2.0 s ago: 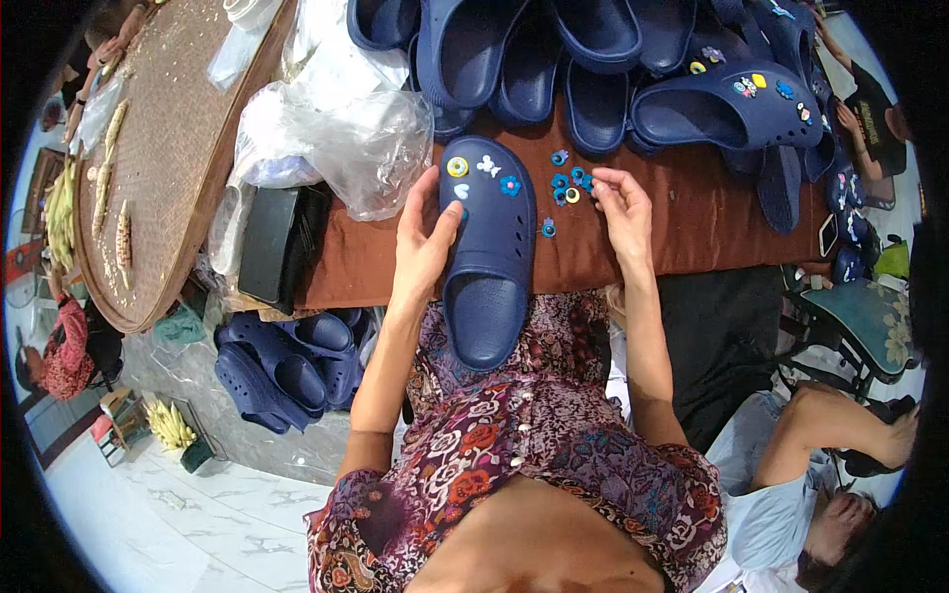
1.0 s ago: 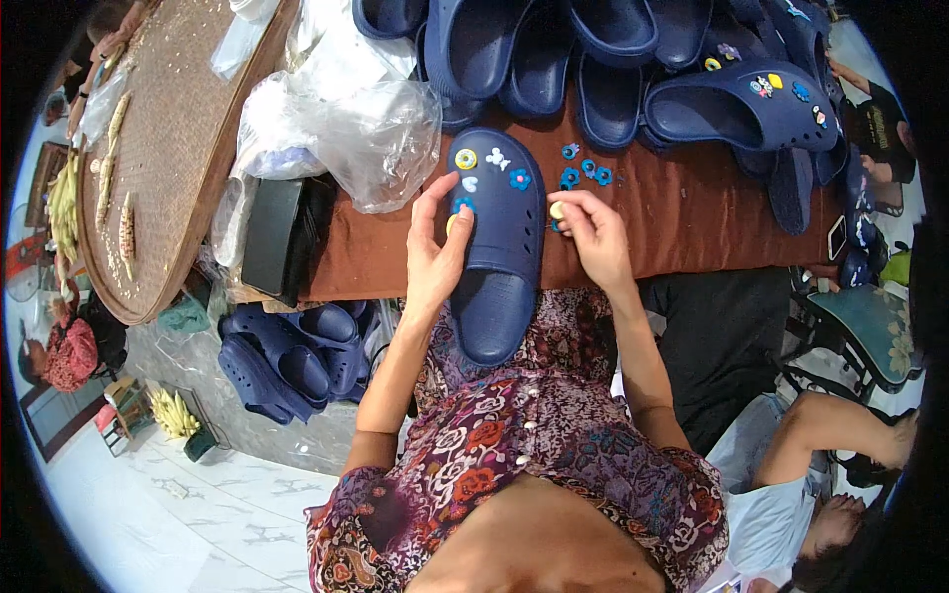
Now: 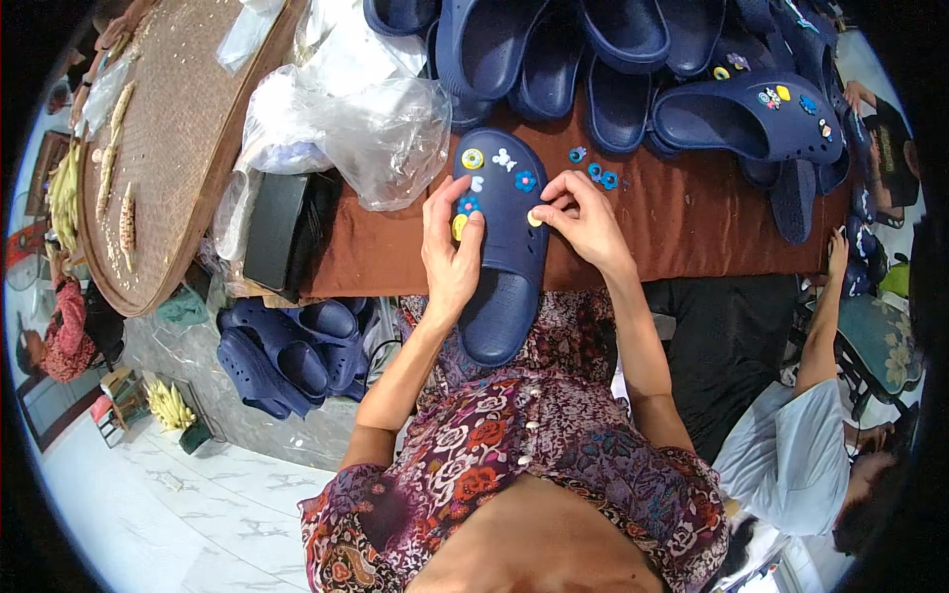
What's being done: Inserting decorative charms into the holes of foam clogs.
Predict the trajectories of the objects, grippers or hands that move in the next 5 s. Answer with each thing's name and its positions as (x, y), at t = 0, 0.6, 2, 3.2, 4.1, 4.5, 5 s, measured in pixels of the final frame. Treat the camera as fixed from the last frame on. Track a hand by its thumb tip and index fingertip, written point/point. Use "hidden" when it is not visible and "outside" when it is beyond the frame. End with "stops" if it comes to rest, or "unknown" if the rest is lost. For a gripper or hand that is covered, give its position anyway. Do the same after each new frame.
round pale yellow charm: (535, 216) (536, 216) (539, 217) (517, 214) (508, 205) stops
small blue and white cartoon charm: hidden (560, 222) (538, 236) hidden hidden hidden hidden
left hand: (476, 216)/(464, 181) (472, 212)/(458, 178) (497, 244)/(479, 198) (470, 235)/(456, 187) (458, 223)/(449, 180) stops
right hand: (537, 207)/(547, 199) (570, 227)/(576, 212) (543, 236)/(547, 218) (510, 232)/(535, 192) (500, 221)/(524, 184) stops

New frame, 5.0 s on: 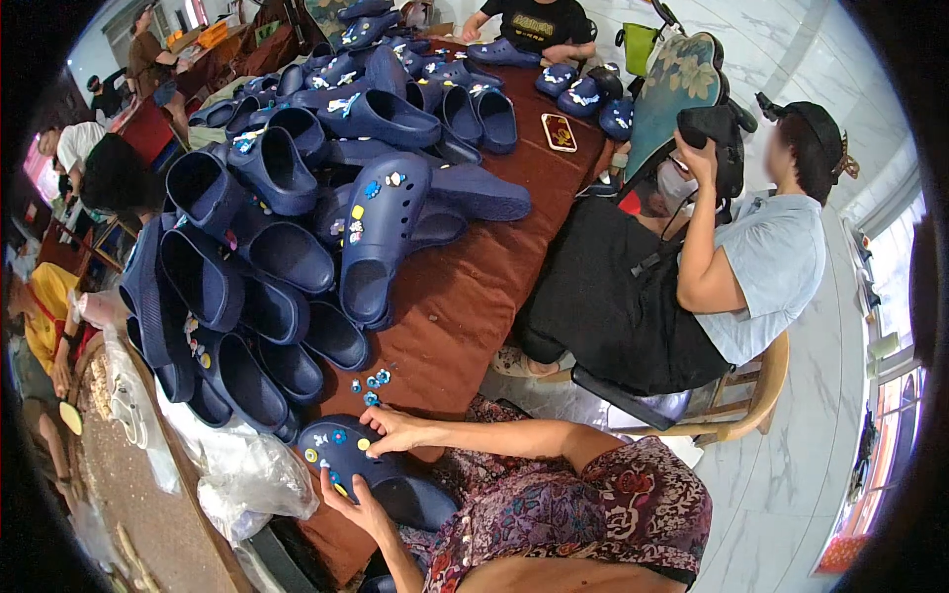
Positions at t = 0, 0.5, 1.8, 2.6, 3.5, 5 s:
blue flower charm: (383, 377) (383, 377) (363, 438) (374, 435) (384, 429) (385, 398)
left hand: (354, 479)/(323, 469) (359, 469)/(322, 463) (357, 468)/(334, 454) (395, 491)/(367, 478) (383, 461)/(383, 451) (391, 465)/(391, 460)
right hand: (368, 455)/(363, 420) (412, 400)/(402, 382) (367, 431)/(363, 429) (375, 433)/(372, 434) (385, 427)/(379, 425) (387, 374)/(381, 371)

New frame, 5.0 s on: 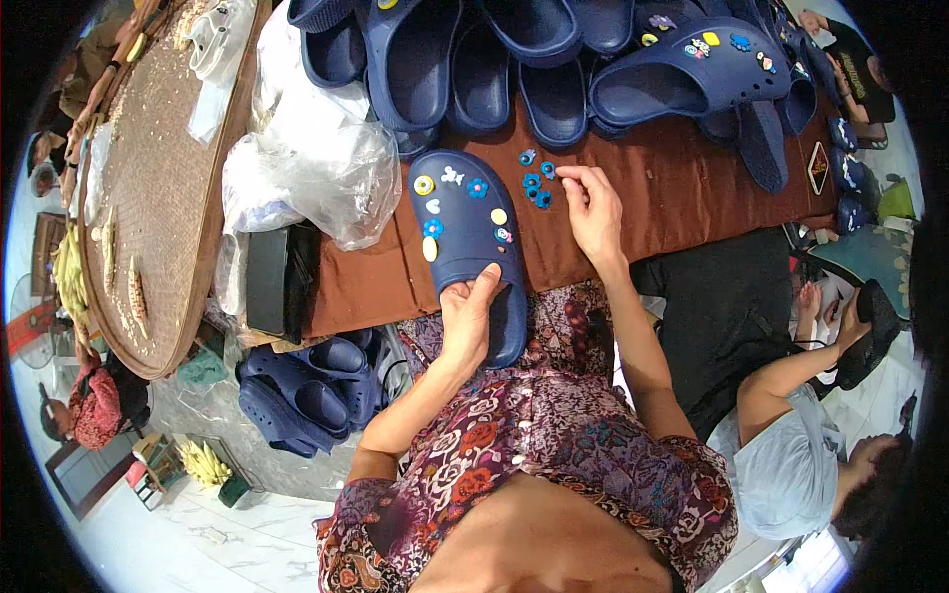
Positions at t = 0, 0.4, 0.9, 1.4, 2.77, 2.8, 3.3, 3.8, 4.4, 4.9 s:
navy clog with yellow ring and white charms: (469, 252) (470, 252) (469, 253) (469, 254) (477, 250) (477, 249) (376, 202) (284, 89) (277, 87) (275, 89)
round pale yellow charm: (498, 216) (501, 216) (500, 216) (498, 216) (502, 209) (504, 209) (393, 138) (282, 36) hidden hidden
small blue and white cartoon charm: (503, 234) (504, 235) (504, 234) (502, 235) (507, 226) (507, 226) (400, 166) hidden hidden hidden
small blue and pink charm: (547, 169) (548, 169) (510, 241) (504, 245) (508, 240) (508, 240) (398, 189) hidden hidden hidden
left hand: (491, 267)/(493, 261) (493, 268)/(494, 259) (494, 268)/(495, 257) (493, 267)/(494, 262) (459, 286)/(426, 241) (457, 286)/(425, 241) (335, 255)/(298, 213) (256, 107)/(230, 93) (248, 123)/(205, 110) (590, 150)/(594, 112)
right hand: (566, 181)/(561, 172) (556, 175)/(559, 163) (517, 252)/(517, 238) (518, 254)/(510, 243) (508, 266)/(517, 222) (508, 268)/(516, 223) (474, 306)/(478, 237) (496, 258)/(493, 227) (585, 204)/(591, 186) (709, 119)/(733, 110)

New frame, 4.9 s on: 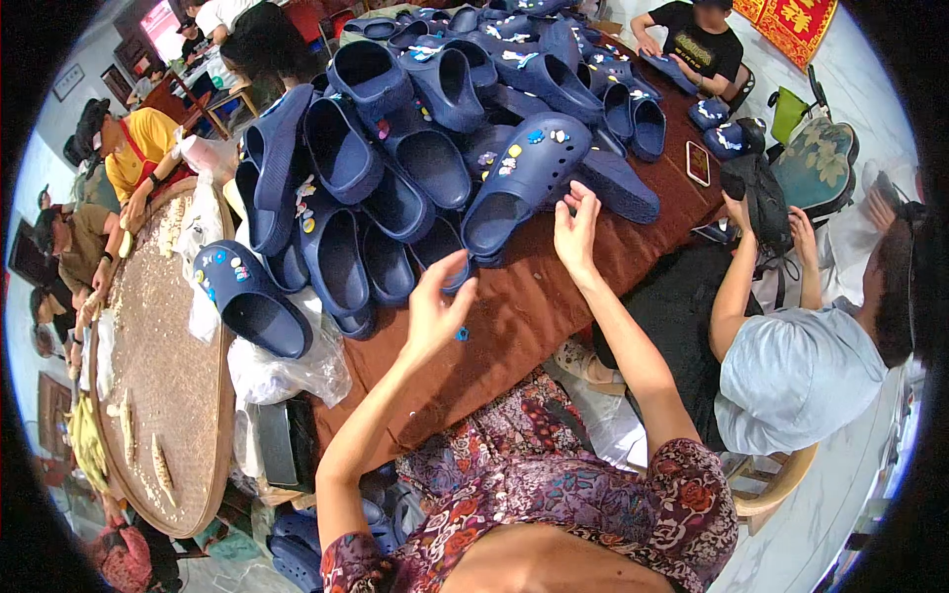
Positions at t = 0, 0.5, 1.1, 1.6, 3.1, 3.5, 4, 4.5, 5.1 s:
navy clog with yellow square and cartoon charms: (525, 181) (536, 171) (495, 209) (413, 350) (416, 391) (427, 393) stops
navy clog with one round white charm: (615, 184) (627, 184) (602, 176) (623, 216) (560, 281) stops
blue flower charm: (461, 334) (461, 334) (461, 334) (461, 334) (465, 331) (466, 330) (457, 331) (422, 337) (423, 335)
left hand: (468, 282)/(461, 254) (511, 184)/(518, 190) (436, 243)/(449, 241) (374, 384)/(380, 390) (411, 428)/(415, 415) (419, 397)/(389, 376) (420, 388)/(386, 366) (414, 367)/(386, 344) (414, 365)/(388, 344)
right hand: (560, 204)/(574, 183) (610, 169)/(639, 158) (617, 172)/(632, 173) (624, 243)/(637, 249) (472, 340)/(475, 326) (469, 337)/(472, 322) (461, 331)/(461, 323) (426, 334)/(424, 329) (425, 330)/(427, 315)

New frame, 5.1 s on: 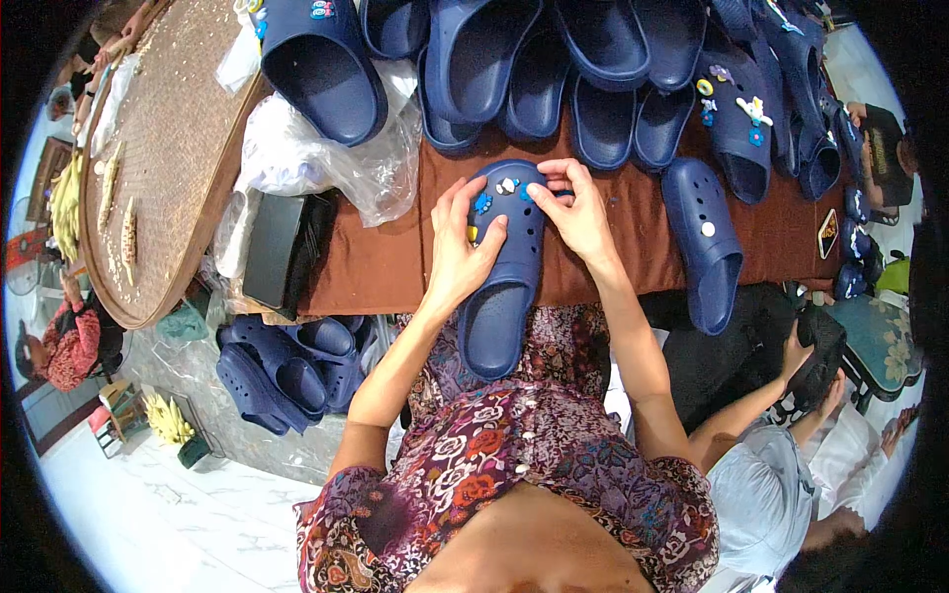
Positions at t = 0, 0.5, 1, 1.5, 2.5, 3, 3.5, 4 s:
small pink, white and blue charm: hidden hidden hidden hidden (561, 174) (548, 202) (532, 209) (530, 207)
left hand: (498, 222)/(480, 180) (497, 221)/(479, 182) (499, 221)/(482, 182) (498, 218)/(482, 179) (507, 177)/(494, 156) (495, 217)/(467, 180) (506, 209)/(470, 171) (522, 208)/(479, 164)
right hand: (531, 188)/(540, 171) (529, 187)/(526, 154) (528, 192)/(520, 159) (528, 189)/(525, 160) (569, 179)/(573, 167) (559, 208)/(565, 205) (546, 225)/(539, 214) (538, 217)/(539, 203)

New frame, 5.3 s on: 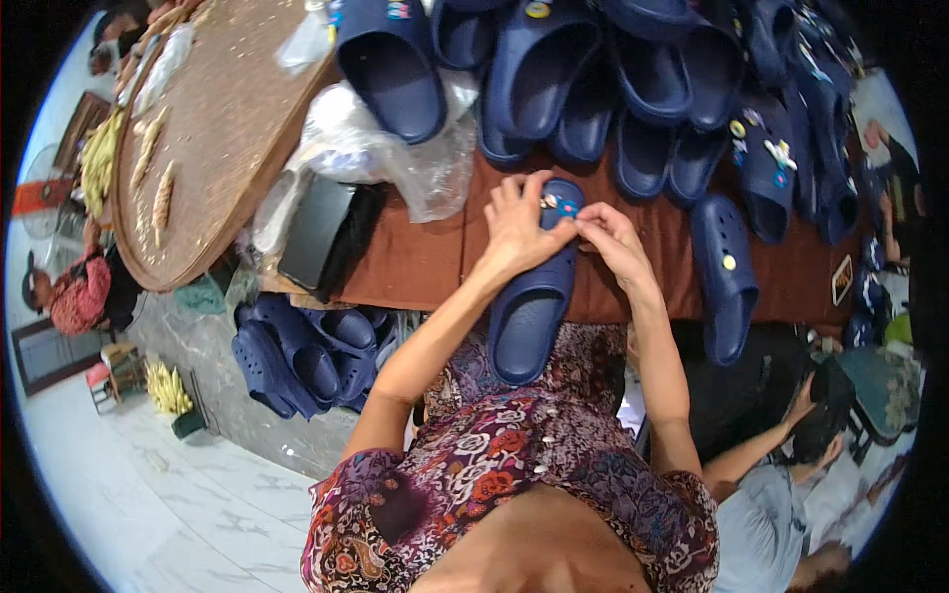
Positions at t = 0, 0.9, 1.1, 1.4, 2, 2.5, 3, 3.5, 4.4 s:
small pink, white and blue charm: (574, 222) (559, 226) (557, 224) (570, 227) (569, 224) (570, 227) (572, 228) (576, 231) (556, 232)
blue flower charm: (600, 220) (600, 220) (600, 220) (600, 220) (601, 220) (601, 237) (571, 246) (572, 251) (553, 252)
left hand: (569, 226)/(546, 174) (538, 226)/(525, 180) (541, 222)/(536, 175) (514, 233)/(510, 198) (564, 310)/(559, 293) (554, 267)/(553, 254) (557, 272)/(558, 260) (562, 279)/(562, 264) (535, 279)/(537, 260)
right hand: (579, 222)/(579, 221) (559, 224)/(571, 194) (559, 224)/(572, 194) (620, 212)/(614, 198) (607, 225)/(607, 209) (598, 246)/(609, 232) (579, 255)/(579, 243) (576, 253)/(584, 230) (571, 252)/(580, 224)

